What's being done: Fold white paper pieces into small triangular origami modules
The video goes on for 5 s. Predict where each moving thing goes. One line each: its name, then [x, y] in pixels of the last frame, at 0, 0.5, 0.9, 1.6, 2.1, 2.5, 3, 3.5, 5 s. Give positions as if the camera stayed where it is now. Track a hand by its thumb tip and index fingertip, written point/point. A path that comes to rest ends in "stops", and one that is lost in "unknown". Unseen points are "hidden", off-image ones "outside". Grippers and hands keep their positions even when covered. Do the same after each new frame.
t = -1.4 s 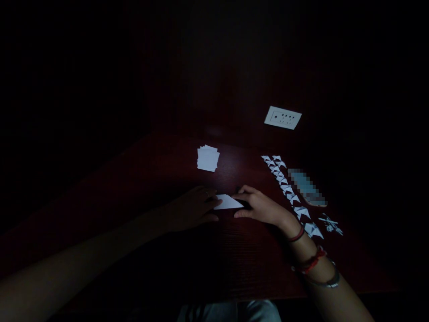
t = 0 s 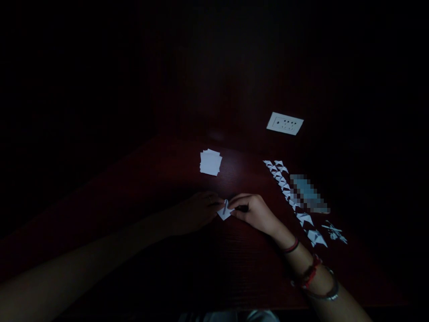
left hand: [216, 214]/[226, 207] [217, 216]/[227, 207] [217, 220]/[228, 207] [218, 223]/[225, 216] [217, 221]/[224, 214] [217, 221]/[225, 214] [217, 219]/[225, 213] [217, 219]/[227, 208] [214, 214]/[228, 210]
right hand: [234, 213]/[227, 211] [234, 213]/[228, 215] [235, 213]/[227, 218] [236, 214]/[226, 219] [236, 217]/[226, 220] [240, 214]/[226, 219] [244, 212]/[226, 218] [244, 212]/[227, 215] [243, 211]/[227, 210]

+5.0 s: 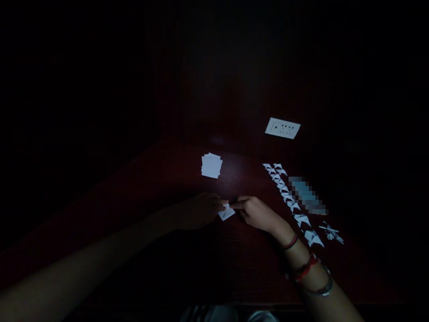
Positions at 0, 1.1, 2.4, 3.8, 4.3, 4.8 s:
right hand: [242, 211]/[227, 211] [248, 217]/[235, 220] [245, 213]/[228, 209] [246, 216]/[232, 220] [247, 215]/[230, 216] [247, 217]/[232, 220]

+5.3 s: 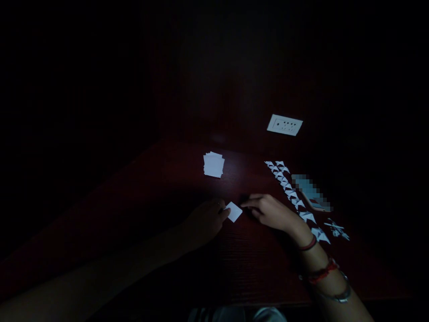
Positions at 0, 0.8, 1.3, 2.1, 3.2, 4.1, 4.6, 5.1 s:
white folded paper piece: [233, 212] [238, 212] [237, 211] [241, 212] [242, 216] stops
left hand: [222, 215]/[231, 211] [223, 219]/[235, 213] [220, 219]/[235, 216] [222, 221]/[237, 218] [222, 220]/[237, 217] stops
right hand: [253, 210]/[239, 208] [245, 210]/[238, 208] [245, 205]/[244, 208] [249, 197]/[247, 200] [245, 207]/[237, 207] [244, 208]/[240, 210] [245, 207]/[242, 210] [244, 209]/[236, 210]

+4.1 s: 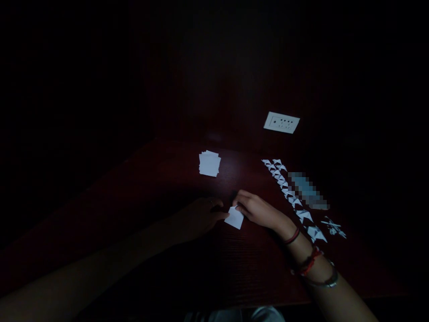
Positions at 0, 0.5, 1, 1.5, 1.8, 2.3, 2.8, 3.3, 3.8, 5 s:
white folded paper piece: [235, 217] [234, 217] [234, 217] [234, 218] [234, 217] [233, 216] [223, 202] [224, 200] [225, 202] [226, 205]
left hand: [215, 218]/[230, 215] [217, 218]/[229, 215] [217, 218]/[229, 214] [218, 218]/[229, 214] [218, 217]/[229, 214] [223, 219]/[225, 212] [218, 202]/[218, 203] [219, 200]/[223, 196] [220, 201]/[222, 202] [216, 201]/[220, 203]
right hand: [238, 207]/[234, 208] [239, 206]/[236, 208] [238, 208]/[230, 208] [238, 208]/[234, 211] [238, 208]/[235, 208] [235, 204]/[236, 207] [231, 201]/[232, 202] [231, 202]/[230, 202] [232, 202]/[227, 203] [244, 198]/[242, 197]

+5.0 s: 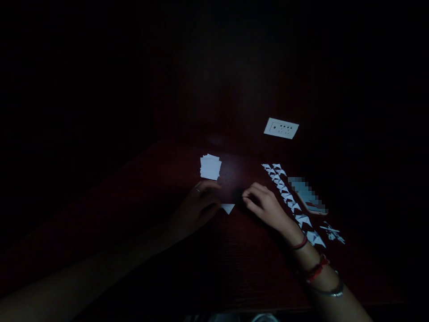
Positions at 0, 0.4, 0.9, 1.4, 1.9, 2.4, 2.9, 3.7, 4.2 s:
right hand: [245, 201]/[243, 200] [237, 205]/[236, 205] [235, 206]/[233, 207] [229, 208]/[228, 210] [233, 210]/[230, 212] [238, 208]/[236, 211] [236, 207]/[236, 212] [235, 205]/[234, 208] [233, 208]/[230, 210]

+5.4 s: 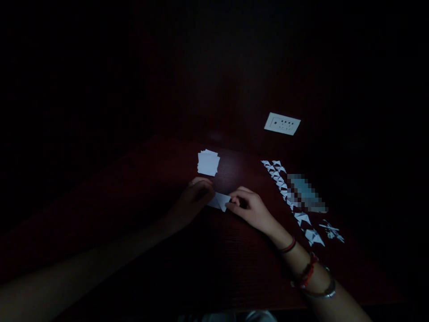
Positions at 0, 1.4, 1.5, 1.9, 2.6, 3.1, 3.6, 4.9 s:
white folded paper piece: [219, 201] [220, 213] [219, 212] [218, 206] [218, 211] [219, 212] [226, 208] [223, 203]
left hand: [212, 191]/[211, 197] [216, 208]/[221, 210] [214, 206]/[219, 208] [210, 193]/[212, 198] [215, 200]/[216, 203] [216, 200]/[218, 202] [219, 205]/[223, 207] [213, 217]/[222, 211]
right hand: [230, 205]/[230, 205] [227, 212]/[223, 214] [230, 212]/[226, 214] [239, 204]/[237, 208] [233, 207]/[232, 210] [229, 205]/[228, 207] [231, 209]/[226, 205] [233, 203]/[226, 193]

